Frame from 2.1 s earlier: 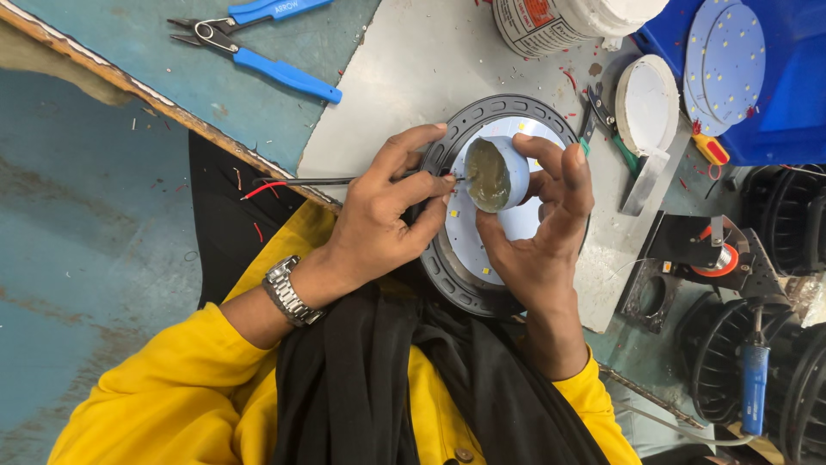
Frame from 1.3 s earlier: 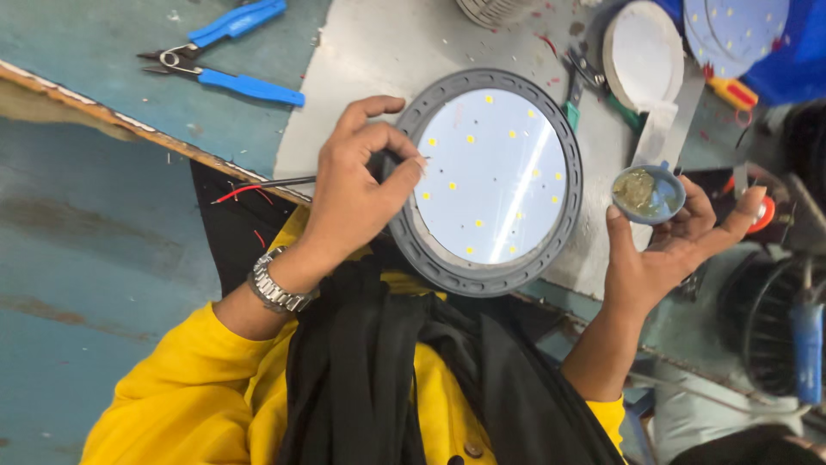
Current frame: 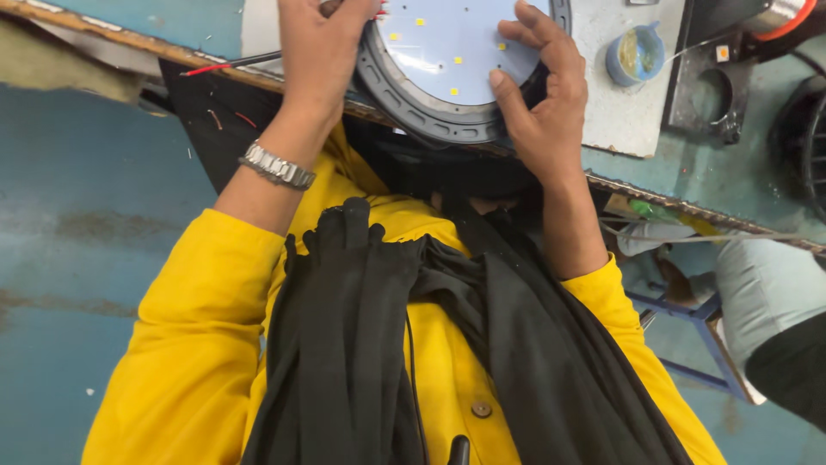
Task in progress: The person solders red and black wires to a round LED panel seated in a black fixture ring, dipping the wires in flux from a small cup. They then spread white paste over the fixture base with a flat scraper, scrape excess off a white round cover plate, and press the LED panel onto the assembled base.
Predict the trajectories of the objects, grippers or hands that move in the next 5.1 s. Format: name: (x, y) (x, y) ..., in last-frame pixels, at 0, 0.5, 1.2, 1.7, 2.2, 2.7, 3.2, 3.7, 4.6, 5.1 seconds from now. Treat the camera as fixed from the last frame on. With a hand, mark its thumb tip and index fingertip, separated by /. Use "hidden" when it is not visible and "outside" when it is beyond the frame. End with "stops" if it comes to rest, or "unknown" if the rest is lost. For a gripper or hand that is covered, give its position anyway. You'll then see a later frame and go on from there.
blue-handled soldering iron: hidden hidden outside (775, 222) (719, 189) (731, 174) (753, 170) (778, 187) (701, 71) (664, 38)
cable with red and black wires: (274, 56) (272, 58) (222, 74) (329, 46) (320, 60) (319, 63) (333, 56) (327, 63) (282, 72) (288, 64)
left hand: outside/(367, 8) (374, 14)/(364, 8) (333, 47)/(332, 22) (323, 43)/(320, 34) (312, 57)/(293, 27) (310, 63)/(291, 33) (326, 54)/(305, 13) (322, 60)/(301, 12) (385, 38)/(365, 0) (392, 39)/(372, 6)
right hand: (495, 79)/(528, 16) (746, 152)/(817, 136) outside (807, 229)/(774, 225) (702, 194)/(725, 196) (724, 173)/(725, 175) (777, 167)/(755, 171) (812, 186)/(781, 185) (747, 80)/(707, 93) (707, 40)/(667, 67)

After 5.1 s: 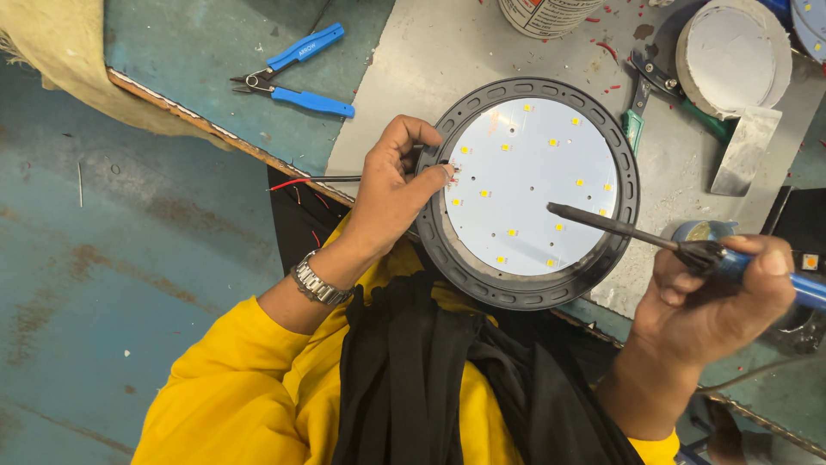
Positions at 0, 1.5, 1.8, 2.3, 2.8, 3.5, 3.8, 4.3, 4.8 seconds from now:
blue-handled soldering iron: (723, 261) (613, 223) (619, 224) (619, 217) (615, 200) (586, 192) (586, 185) (603, 196) (702, 225)
cable with red and black wires: (351, 178) (357, 177) (359, 176) (358, 176) (321, 177) (334, 180) (334, 179) (326, 180) (323, 183)
left hand: (450, 173)/(439, 142) (449, 171)/(440, 146) (450, 170)/(439, 144) (450, 168)/(441, 142) (426, 184)/(439, 169) (449, 180)/(437, 173) (448, 184)/(438, 175) stops
right hand: (775, 270)/(727, 274) (626, 208)/(616, 213) (638, 214)/(628, 214) (648, 211)/(635, 210) (601, 238)/(616, 195) (547, 212)/(567, 173) (549, 208)/(570, 172) (566, 222)/(587, 191) (668, 258)/(692, 224)

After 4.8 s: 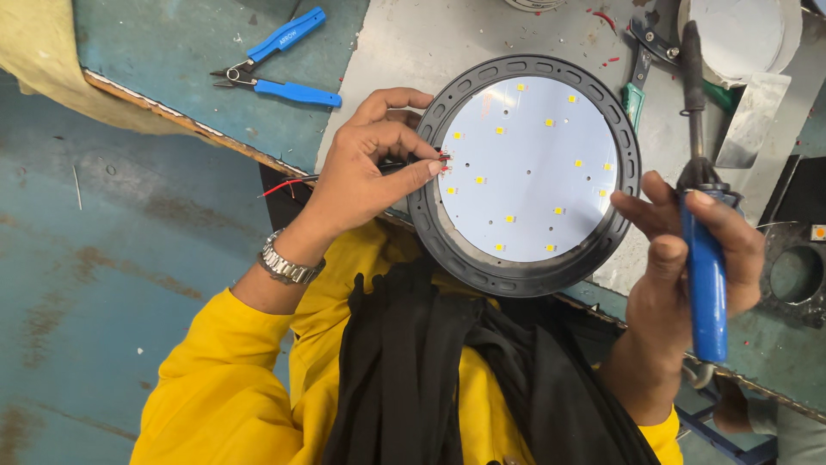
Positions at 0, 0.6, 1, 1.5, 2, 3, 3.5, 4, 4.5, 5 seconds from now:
small blue flux cup: (718, 222) (718, 222) (718, 222) (718, 222) (725, 224) (488, 163) (489, 166) (484, 167) (510, 175) (732, 208)
blue-handled soldering iron: (702, 207) (723, 214) (755, 227) (773, 264) (822, 256) (622, 139) (621, 139) (614, 138) (641, 151) outside
cable with red and black wires: (314, 177) (317, 173) (316, 175) (410, 168) (307, 181) (344, 173) (348, 173) (348, 172) (347, 173) (323, 175)
left hand: (436, 170)/(432, 162) (435, 172)/(429, 164) (430, 172)/(424, 166) (407, 175)/(403, 152) (413, 159)/(405, 155) (457, 160)/(450, 150) (460, 159)/(448, 148) (461, 156)/(449, 148) (458, 155)/(449, 145) (450, 163)/(444, 154)
right hand: (666, 241)/(692, 205) (690, 249)/(713, 215) (721, 266)/(751, 235) (655, 257)/(767, 248) (656, 241)/(792, 252) (493, 206)/(567, 172) (492, 210)/(572, 170) (488, 211)/(570, 166) (512, 220)/(603, 177) (687, 238)/outside

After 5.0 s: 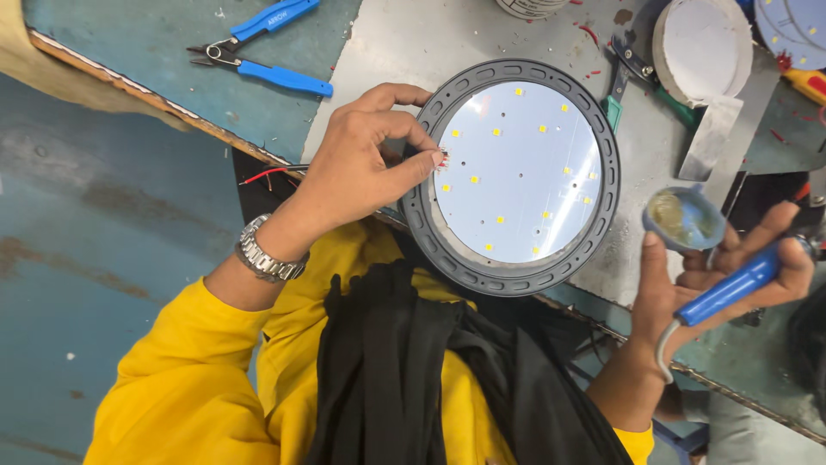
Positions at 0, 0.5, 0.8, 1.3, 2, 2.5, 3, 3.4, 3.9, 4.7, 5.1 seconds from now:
small blue flux cup: (684, 218) (681, 214) (682, 207) (661, 208) stops
blue-handled soldering iron: (774, 262) (756, 256) (757, 246) (739, 240) (648, 232) (637, 224) (630, 223) (628, 223) (628, 220) (625, 221) (652, 225)
left hand: (434, 162)/(427, 153) (429, 167)/(416, 164) (428, 167)/(419, 163) (427, 169)/(417, 165) (430, 172)/(412, 164) (425, 168)/(412, 165) (427, 169)/(415, 163) (430, 167)/(425, 157) (429, 164)/(416, 162) (423, 167)/(417, 162) (423, 170)/(425, 162)
right hand: (642, 244)/(762, 254) (647, 241)/(761, 251) (650, 237)/(767, 242) (633, 229)/(735, 224) (531, 257)/(624, 247) (522, 255)/(607, 240) (519, 255)/(602, 237) (518, 252)/(601, 234) (518, 252)/(599, 232) (518, 251)/(598, 232) (560, 253)/(634, 238)

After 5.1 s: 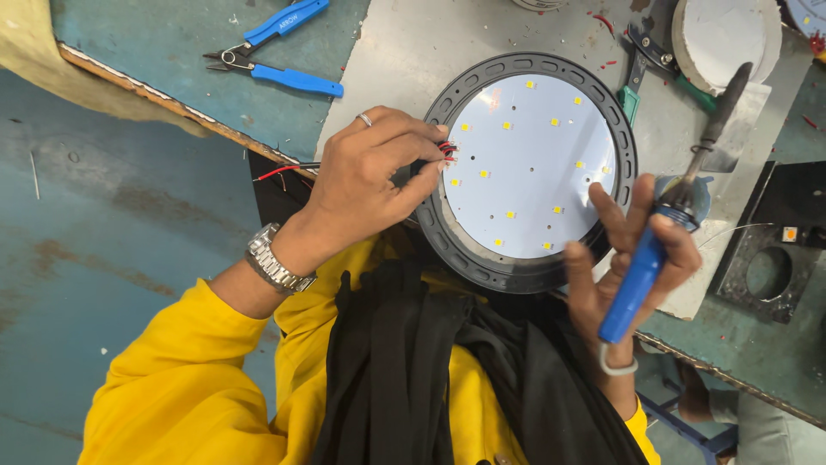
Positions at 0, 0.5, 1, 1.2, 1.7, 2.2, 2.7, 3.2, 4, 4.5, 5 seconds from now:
blue-handled soldering iron: (671, 217) (639, 249) (603, 224) (604, 225) (599, 227) (636, 227) (773, 292) (766, 408) (731, 365) (739, 359) (738, 351)
cable with red and black wires: (314, 165) (323, 164) (324, 163) (324, 163) (325, 164) (324, 164) (300, 171) (367, 160) (335, 157) (343, 158) (369, 158)
left hand: (434, 166)/(436, 158) (440, 168)/(433, 161) (441, 167)/(437, 160) (442, 165)/(437, 158) (442, 163)/(440, 154) (444, 163)/(442, 154) (423, 172)/(430, 152) (359, 171)/(362, 152) (324, 172)/(319, 156) (335, 170)/(329, 155) (363, 164)/(367, 116)
right hand: (576, 247)/(653, 230) (686, 272)/(681, 242) (638, 227)/(622, 216) (638, 223)/(640, 212) (624, 221)/(639, 210) (682, 223)/(677, 212) outside/(793, 292) (790, 414)/(787, 406) (739, 362)/(740, 356) (747, 351)/(747, 346) (748, 348)/(750, 344)

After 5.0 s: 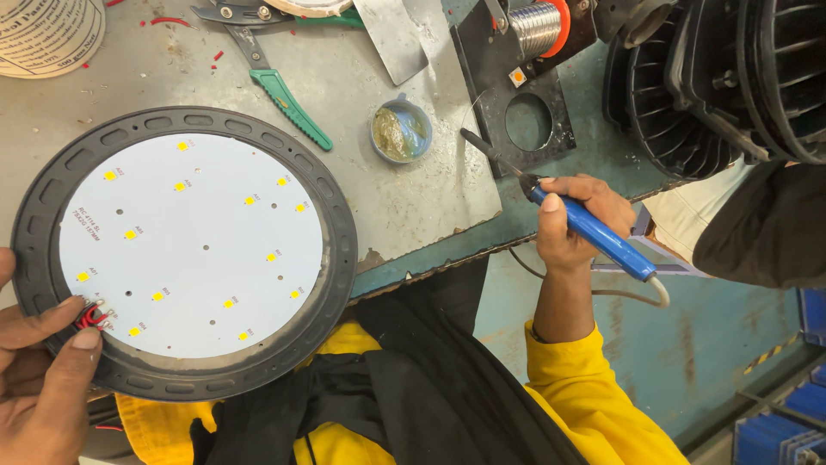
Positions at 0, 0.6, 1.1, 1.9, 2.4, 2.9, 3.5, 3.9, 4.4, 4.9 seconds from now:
blue-handled soldering iron: (549, 199) (597, 210) (609, 220) (563, 145) (343, 210) (342, 207) (335, 207) (324, 232) (332, 219) (571, 129)
cable with red and black wires: (92, 316) (72, 325) (85, 318) outside outside outside outside outside outside outside
left hand: (85, 331)/(41, 282) (71, 349)/(52, 335) (73, 337)/(61, 314) (115, 305)/(96, 283) (117, 295)/(104, 265) (118, 295)/(105, 264) (123, 287)/(109, 264) (130, 285)/(114, 264) stops
right hand: (550, 193)/(554, 184) (622, 208)/(612, 201) (643, 212)/(624, 210) (599, 121)/(562, 143) (349, 203)/(372, 180) (351, 188)/(350, 189) (337, 187)/(348, 168) (342, 209)/(332, 200) (340, 207)/(346, 190) (606, 129)/(581, 121)

